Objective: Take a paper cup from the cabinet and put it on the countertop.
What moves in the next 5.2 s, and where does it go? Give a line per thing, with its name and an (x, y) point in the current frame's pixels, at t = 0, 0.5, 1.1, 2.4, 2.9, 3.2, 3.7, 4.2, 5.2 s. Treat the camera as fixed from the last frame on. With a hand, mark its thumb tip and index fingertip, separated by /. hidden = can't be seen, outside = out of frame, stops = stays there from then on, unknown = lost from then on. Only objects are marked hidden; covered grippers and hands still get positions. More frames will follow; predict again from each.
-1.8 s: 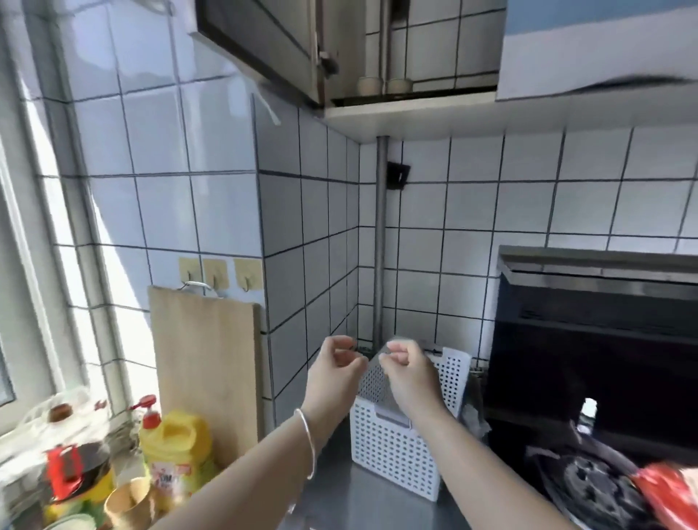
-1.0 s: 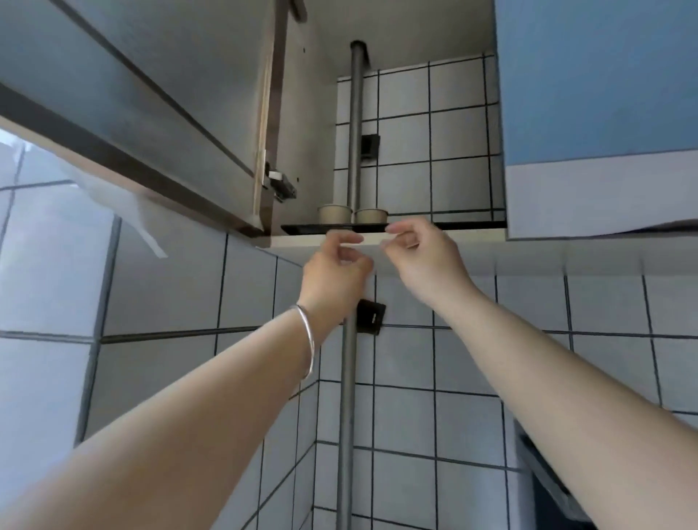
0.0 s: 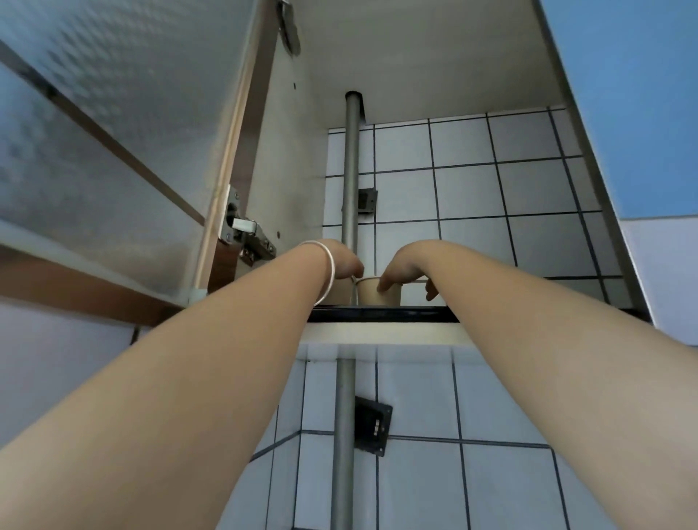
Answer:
brown paper cup: (341, 292) (345, 282) (426, 249) hidden hidden hidden hidden hidden hidden
brown paper cup: (378, 292) (382, 282) (491, 258) hidden hidden hidden hidden hidden hidden
left hand: (361, 268)/(343, 261) (358, 252)/(334, 260) (412, 189)/(324, 186) unknown
right hand: (381, 279)/(399, 270) (369, 263)/(390, 265) (449, 214)/(484, 208) unknown

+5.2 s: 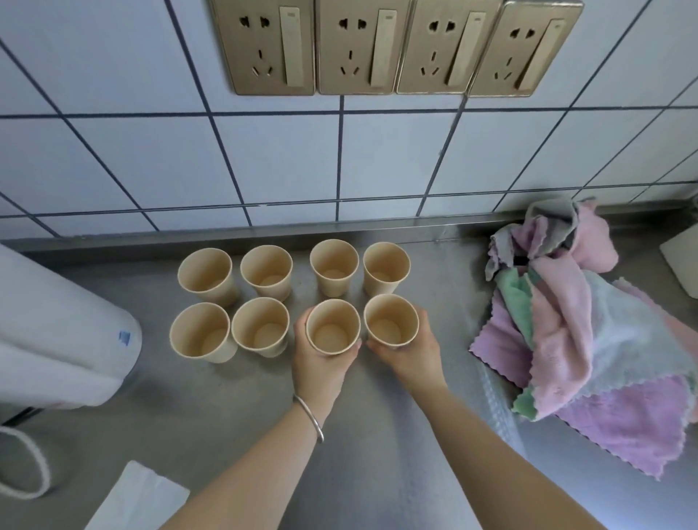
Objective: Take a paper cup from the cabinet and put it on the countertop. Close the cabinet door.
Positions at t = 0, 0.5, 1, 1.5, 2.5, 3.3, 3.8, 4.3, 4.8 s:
left hand: (361, 342)/(322, 308) (352, 354)/(307, 313) (354, 392)/(330, 362) outside unknown
right hand: (369, 339)/(396, 309) (368, 344)/(397, 309) (393, 371)/(422, 345) outside unknown

